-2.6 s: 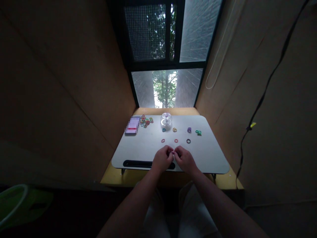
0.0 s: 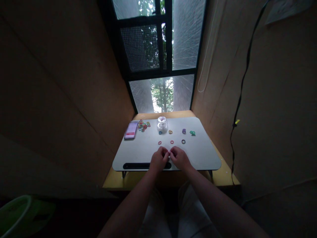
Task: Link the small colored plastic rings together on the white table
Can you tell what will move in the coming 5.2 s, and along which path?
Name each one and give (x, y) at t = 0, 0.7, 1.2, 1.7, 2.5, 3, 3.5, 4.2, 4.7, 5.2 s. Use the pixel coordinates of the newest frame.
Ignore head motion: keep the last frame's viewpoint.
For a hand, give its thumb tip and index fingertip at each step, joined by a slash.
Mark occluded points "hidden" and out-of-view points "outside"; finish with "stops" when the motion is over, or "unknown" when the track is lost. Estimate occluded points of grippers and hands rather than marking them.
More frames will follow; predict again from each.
pink plastic ring: (169, 153) (169, 152) (169, 151) (169, 152) (164, 149) (163, 149) (168, 152) stops
left hand: (168, 153)/(167, 153) (168, 152)/(168, 153) (168, 152)/(168, 153) (167, 152)/(168, 153) (163, 147)/(163, 148) (162, 147)/(162, 148) (168, 151)/(168, 153) (170, 154)/(168, 154) stops
right hand: (172, 153)/(171, 155) (172, 152)/(171, 154) (171, 152)/(171, 154) (171, 151)/(171, 153) (172, 152)/(171, 153) (171, 152)/(171, 154) (171, 152)/(169, 148) (171, 152)/(171, 153) stops

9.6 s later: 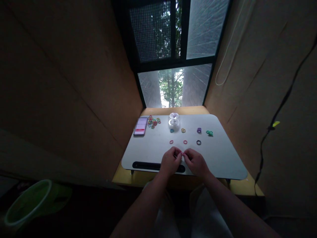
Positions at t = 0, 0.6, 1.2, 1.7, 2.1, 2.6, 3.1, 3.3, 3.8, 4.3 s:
pink plastic ring: (182, 153) (172, 143) (169, 138) stops
red plastic ring: hidden hidden hidden hidden hidden hidden hidden (155, 129) (153, 133) (156, 138)
left hand: (181, 154)/(181, 154) (173, 142)/(173, 143) (171, 138)/(170, 137) (170, 138)/(170, 139) (163, 135)/(163, 134) (161, 129)/(156, 126) (159, 129)/(156, 124) (155, 129)/(155, 127) (156, 140)/(154, 135) (157, 139)/(157, 137)

